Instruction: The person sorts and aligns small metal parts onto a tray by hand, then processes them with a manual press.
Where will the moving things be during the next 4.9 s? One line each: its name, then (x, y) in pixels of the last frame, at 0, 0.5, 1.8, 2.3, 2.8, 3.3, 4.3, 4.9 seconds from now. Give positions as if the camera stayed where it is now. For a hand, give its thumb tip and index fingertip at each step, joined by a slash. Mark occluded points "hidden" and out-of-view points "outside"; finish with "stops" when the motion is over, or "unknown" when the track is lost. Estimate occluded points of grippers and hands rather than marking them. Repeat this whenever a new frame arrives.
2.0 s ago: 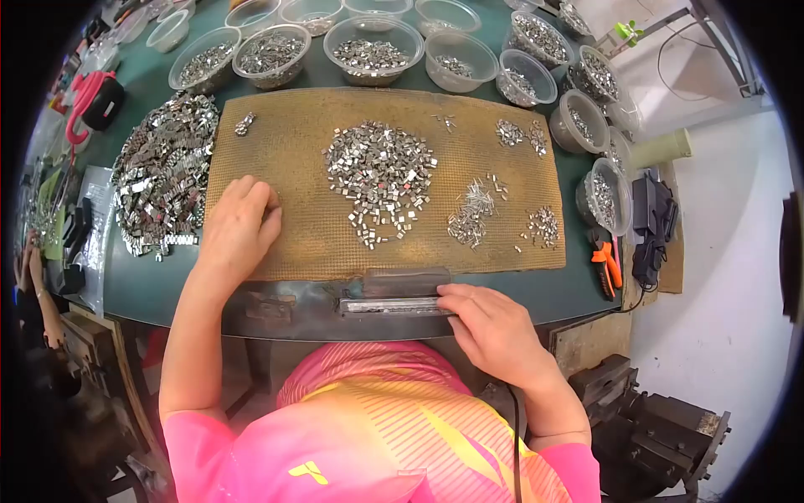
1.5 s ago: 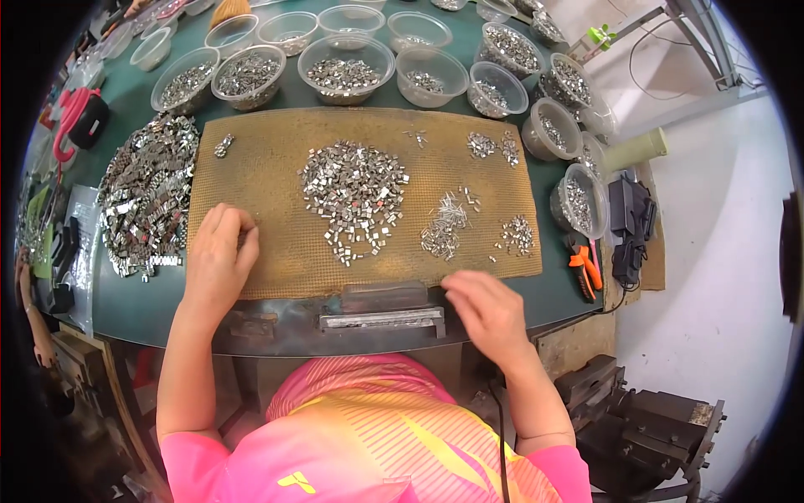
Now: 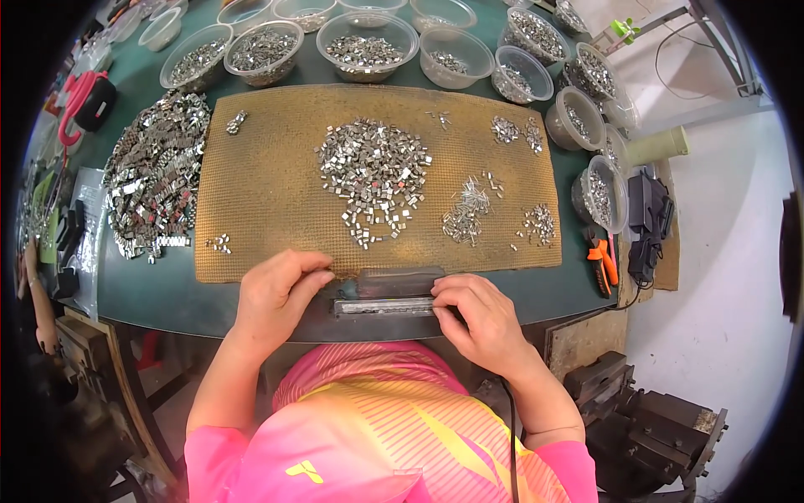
left hand: (320, 276)/(322, 260) (338, 285)/(341, 275) (388, 313)/(390, 308) (382, 322)/(388, 308) (381, 325)/(388, 302) (384, 323)/(385, 303) (256, 277)/(227, 235) (257, 64)/(253, 43)
right hand: (439, 310)/(441, 300) (438, 310)/(441, 303) (483, 256)/(489, 251) (434, 310)/(434, 301) (432, 312)/(430, 301) (432, 315)/(431, 303) (332, 204)/(326, 196) (445, 225)/(440, 216)

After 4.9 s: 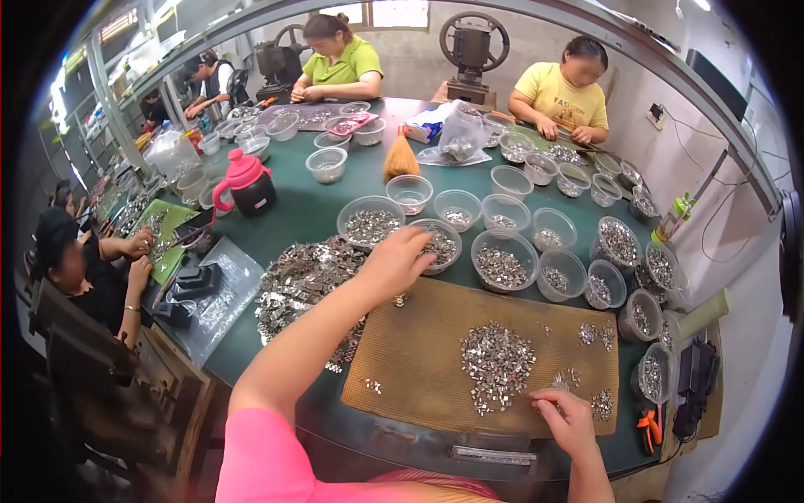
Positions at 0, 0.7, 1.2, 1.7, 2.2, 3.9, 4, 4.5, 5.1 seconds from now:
handful of small metal parts: hidden hidden (437, 238) (432, 284) (425, 339) (412, 334) stops
left hand: (432, 260)/(429, 239) (453, 242)/(444, 238) (452, 232)/(443, 230) (447, 287)/(440, 284) (434, 333)/(431, 325) (370, 282)/(381, 282) (391, 295)/(398, 289) (409, 313)/(416, 296) (407, 336)/(417, 317)
right hand: (538, 403)/(536, 398) (539, 405)/(536, 398) (545, 408)/(544, 402) (547, 411)/(545, 405) (542, 412)/(539, 405) (430, 257)/(423, 244) (431, 256)/(432, 244) (428, 246)/(428, 241) (431, 342)/(425, 330)

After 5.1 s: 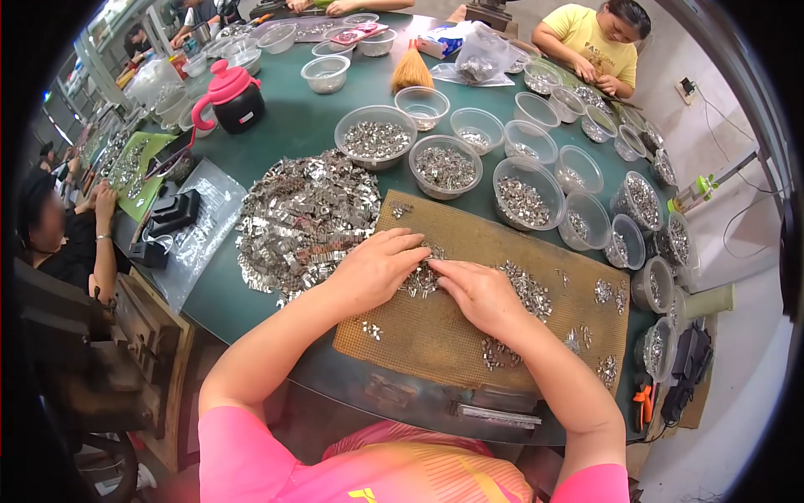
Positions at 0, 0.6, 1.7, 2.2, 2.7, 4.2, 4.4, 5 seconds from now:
handful of small metal parts: (421, 274) (424, 264) (412, 256) stops
left hand: (410, 272)/(424, 250) (424, 303)/(439, 283) (429, 220)/(430, 214) (426, 219)/(426, 211) (417, 264)/(415, 256) (445, 282)/(449, 273) (444, 281)/(444, 273) (433, 291)/(430, 284)
right hand: (440, 281)/(433, 266) (464, 297)/(458, 287) (527, 404)/(532, 396) (517, 423)/(523, 418) (514, 424)/(519, 416) (505, 338)/(509, 330) (529, 370)/(530, 362) (513, 421)/(513, 415)

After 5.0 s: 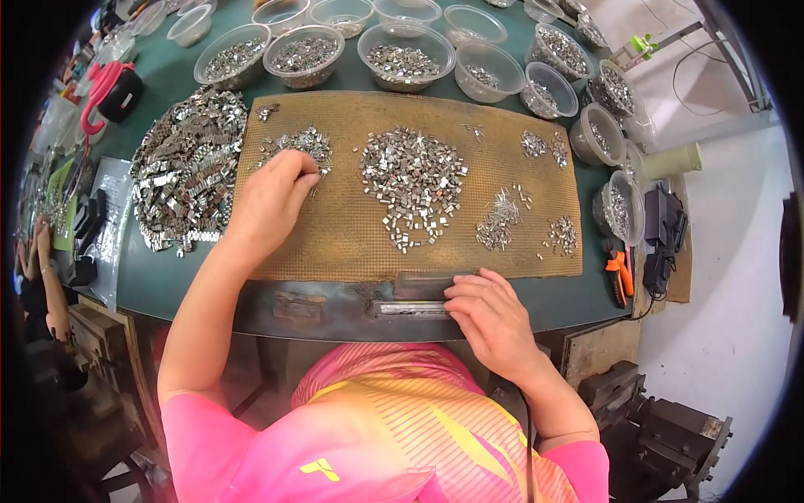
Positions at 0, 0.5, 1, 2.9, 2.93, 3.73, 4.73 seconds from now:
left hand: (310, 179)/(306, 173) (308, 201)/(312, 190) (398, 283)/(405, 261) (315, 197)/(319, 187) (313, 197)/(316, 187) (334, 230)/(332, 216) (388, 298)/(395, 281)
right hand: (455, 313)/(451, 305) (446, 312)/(445, 303) (445, 306)/(440, 285) (457, 293)/(458, 286) (457, 297)/(459, 290) (451, 322)/(441, 310) (438, 310)/(437, 305)

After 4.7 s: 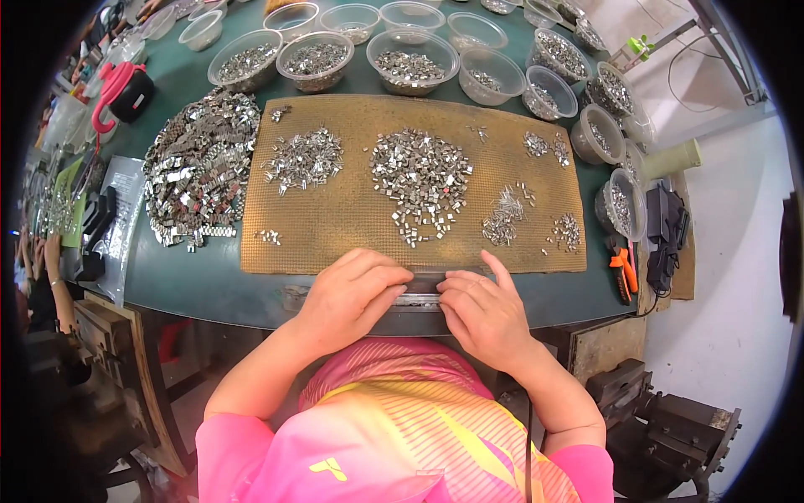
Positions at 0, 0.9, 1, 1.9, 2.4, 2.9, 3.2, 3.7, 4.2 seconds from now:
long metal jig tray: (421, 301) (449, 304) (449, 306) (598, 388) (615, 414) (612, 410) (617, 411) (618, 410) (622, 405)
left hand: (398, 293)/(405, 276) (407, 324)/(428, 292) (403, 323)/(418, 290) (594, 364)/(611, 353) (624, 394)/(641, 390) (585, 427)/(595, 412) (582, 421)/(595, 411) (584, 421)/(598, 410) (595, 412)/(607, 402)
right hand: (446, 306)/(445, 300) (487, 335)/(493, 284) (489, 337)/(494, 285) (574, 421)/(603, 408) (575, 440)/(607, 437) (566, 426)/(611, 422) (550, 502)/outside outside unknown

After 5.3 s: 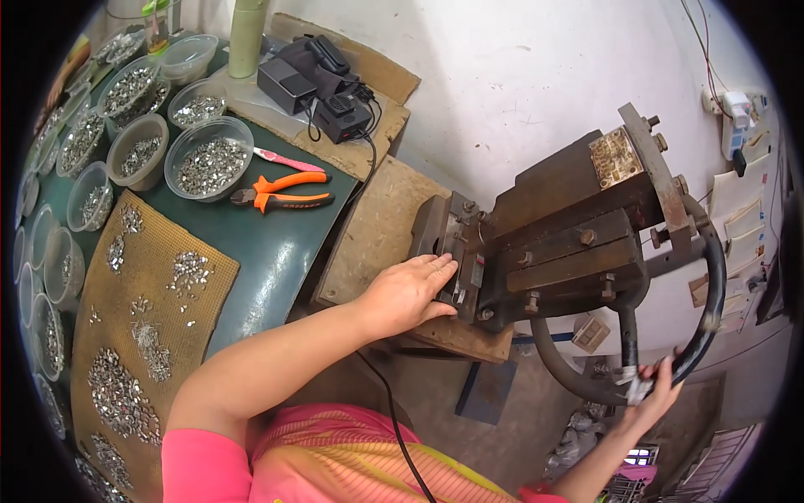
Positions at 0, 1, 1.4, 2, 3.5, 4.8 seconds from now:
long metal jig tray: (450, 267) (444, 269) (443, 270) (447, 268) outside (206, 443)
left hand: (450, 312)/(451, 262) (446, 311)/(445, 262) (446, 310)/(445, 261) (447, 311)/(449, 262) outside outside
right hand: (667, 355)/(676, 346) (680, 347)/(679, 338) (691, 329)/(690, 319) (691, 340)/(691, 331) (226, 409)/(202, 401) (233, 415)/(196, 405)

